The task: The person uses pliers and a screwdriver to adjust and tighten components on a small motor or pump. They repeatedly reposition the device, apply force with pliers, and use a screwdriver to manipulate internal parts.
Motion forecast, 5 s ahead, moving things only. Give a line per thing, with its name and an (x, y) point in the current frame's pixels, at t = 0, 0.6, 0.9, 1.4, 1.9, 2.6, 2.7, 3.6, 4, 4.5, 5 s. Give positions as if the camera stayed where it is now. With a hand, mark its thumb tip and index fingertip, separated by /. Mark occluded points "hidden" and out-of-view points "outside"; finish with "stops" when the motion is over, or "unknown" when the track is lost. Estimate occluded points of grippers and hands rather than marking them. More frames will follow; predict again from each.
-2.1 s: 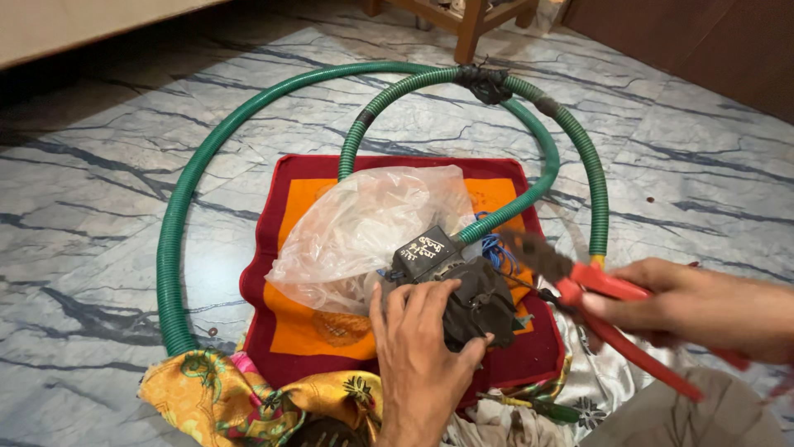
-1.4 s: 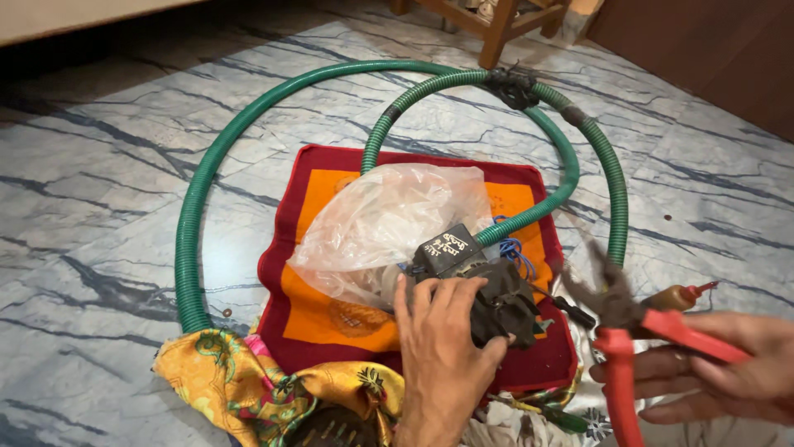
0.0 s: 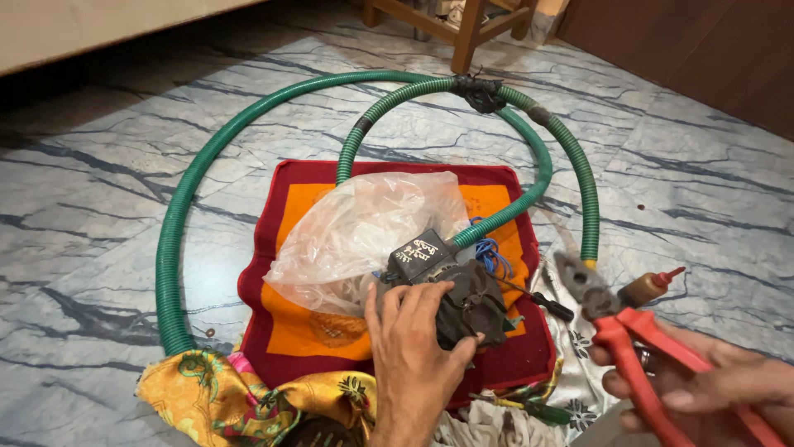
red-handled pliers: (630, 338) (609, 332) (603, 321) (589, 305) (580, 303) (575, 302) (575, 302) (595, 310) (601, 315) (623, 297) (619, 325)
left hand: (472, 338)/(447, 287) (474, 340)/(447, 288) (472, 339)/(447, 285) (471, 341)/(447, 283) (472, 341)/(448, 283) (474, 344)/(449, 282) (473, 345)/(448, 283) (474, 343)/(452, 284) (475, 344)/(447, 283) (479, 342)/(442, 272) (481, 348)/(431, 269)
right hand: (682, 405)/(608, 348) (613, 355)/(609, 355) (576, 332)/(590, 342) (572, 309)/(598, 314) (554, 317)/(583, 331) (530, 293)/(581, 333) (529, 293)/(579, 333) (557, 303)/(603, 344) (583, 312)/(606, 345) (597, 300)/(620, 323) (610, 322)/(624, 351)

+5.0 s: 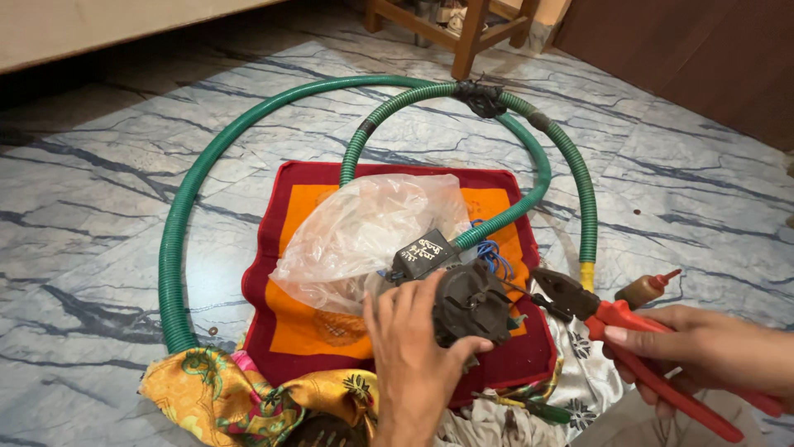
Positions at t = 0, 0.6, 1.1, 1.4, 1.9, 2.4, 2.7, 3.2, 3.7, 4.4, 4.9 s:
red-handled pliers: (620, 329) (621, 355) (592, 331) (587, 322) (583, 311) (582, 304) (579, 302) (580, 301) (594, 313) (576, 300) (573, 306)
left hand: (487, 348)/(439, 270) (461, 316)/(452, 288) (459, 307)/(455, 293) (455, 304)/(453, 293) (451, 301)/(455, 295) (454, 300)/(458, 294) (447, 302)/(460, 295) (490, 352)/(447, 280) (497, 340)/(452, 291) stops
right hand: (612, 326)/(625, 355) (618, 368)/(630, 373) (594, 343)/(607, 343) (582, 332)/(598, 333) (581, 323)/(602, 330) (576, 321)/(602, 324) (578, 317)/(606, 319) (572, 324)/(603, 322) (576, 318)/(607, 310) (568, 307)/(608, 307) (552, 309)/(600, 327)

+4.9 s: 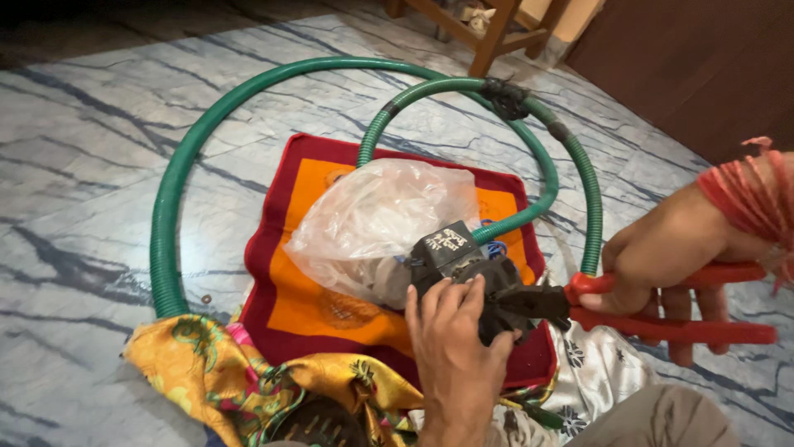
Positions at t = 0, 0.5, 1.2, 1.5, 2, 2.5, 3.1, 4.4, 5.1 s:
red-handled pliers: (602, 303) (602, 309) (599, 309) (599, 315) (629, 283) (547, 323) (568, 336) stops
black pump motor: (464, 279) (467, 277) (464, 280) (464, 280) (461, 284) (473, 285) (478, 276) (488, 276) (487, 281)
left hand: (512, 334)/(477, 278) (508, 333)/(474, 280) (510, 336)/(477, 276) (513, 338)/(479, 280) (508, 343)/(470, 281) (509, 340)/(471, 280) (503, 333)/(469, 283) (476, 288)/(468, 265) (531, 338)/(490, 274)
right hand: (581, 304)/(621, 325) (580, 307)/(633, 348) (573, 310)/(630, 344) (581, 322)/(643, 354) (613, 300)/(627, 306) (535, 332)/(556, 333) (518, 300)/(521, 287) (530, 310)/(544, 287) (530, 322)/(545, 296)

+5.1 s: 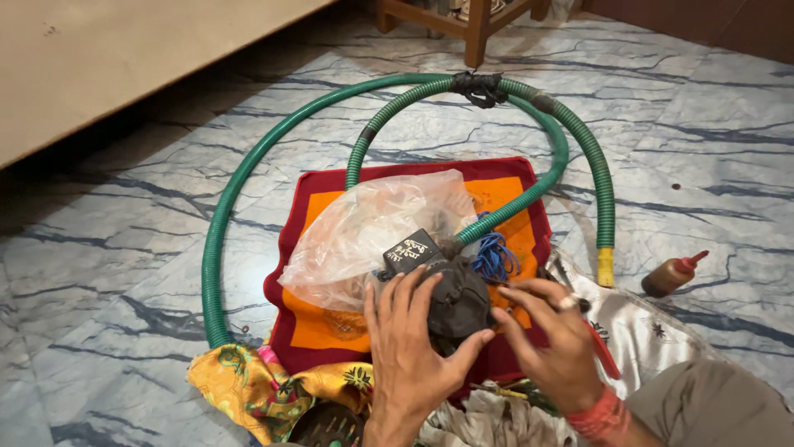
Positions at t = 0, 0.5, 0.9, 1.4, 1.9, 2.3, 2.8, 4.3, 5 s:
left hand: (485, 335)/(435, 279) (467, 334)/(424, 274) (462, 335)/(425, 278) (462, 334)/(425, 281) (461, 334)/(425, 283) (464, 334)/(423, 282) (462, 333)/(424, 285) (462, 332)/(425, 286) (468, 320)/(427, 285)
right hand: (497, 316)/(506, 289) (459, 306)/(451, 281) (461, 303)/(451, 281) (459, 300)/(451, 284) (466, 296)/(450, 284) (460, 303)/(454, 280) (461, 296)/(455, 283) (463, 295)/(458, 284) (501, 325)/(517, 291)

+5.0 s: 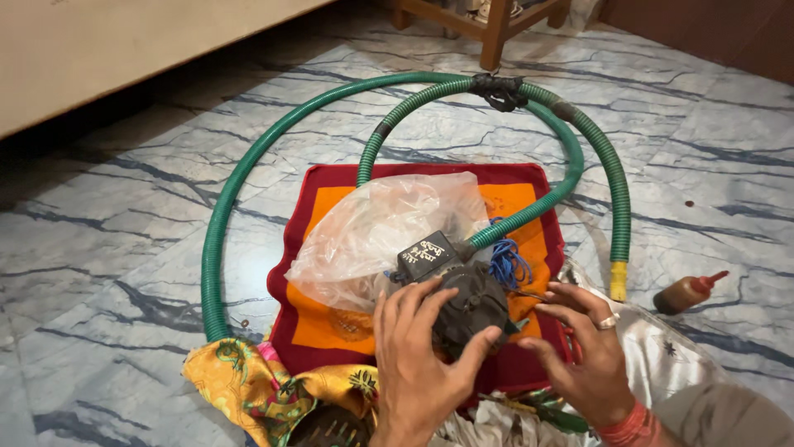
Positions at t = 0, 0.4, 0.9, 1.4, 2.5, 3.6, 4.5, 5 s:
left hand: (490, 333)/(449, 293) (488, 328)/(454, 294) (490, 322)/(463, 302) (485, 322)/(469, 306) (449, 330)/(444, 318) (481, 344)/(436, 311) (445, 335)/(418, 314) (448, 329)/(437, 314)
right hand: (521, 338)/(540, 304) (507, 339)/(525, 302) (509, 334)/(515, 308) (516, 341)/(518, 321) (500, 372)/(508, 349) (525, 346)/(535, 312) (527, 338)/(523, 323) (494, 361)/(501, 341)

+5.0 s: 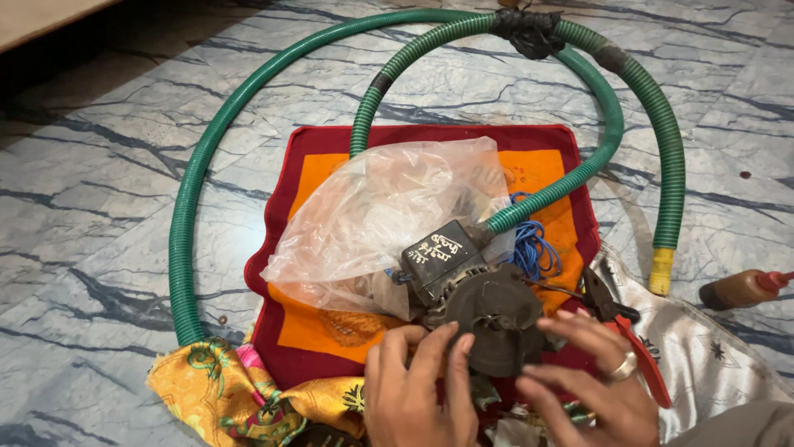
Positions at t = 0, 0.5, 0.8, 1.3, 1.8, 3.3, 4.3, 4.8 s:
left hand: (465, 346)/(451, 327) (476, 343)/(465, 324) (475, 330)/(463, 323) (478, 337)/(467, 338) (493, 349)/(483, 354) (488, 345)/(479, 348) (502, 356)/(457, 313) (499, 354)/(460, 312)
right hand: (519, 380)/(529, 358) (548, 334)/(553, 304) (536, 333)/(549, 306) (524, 363)/(539, 341) (534, 342)/(541, 332) (531, 351)/(542, 334) (536, 361)/(561, 318) (518, 346)/(524, 302)

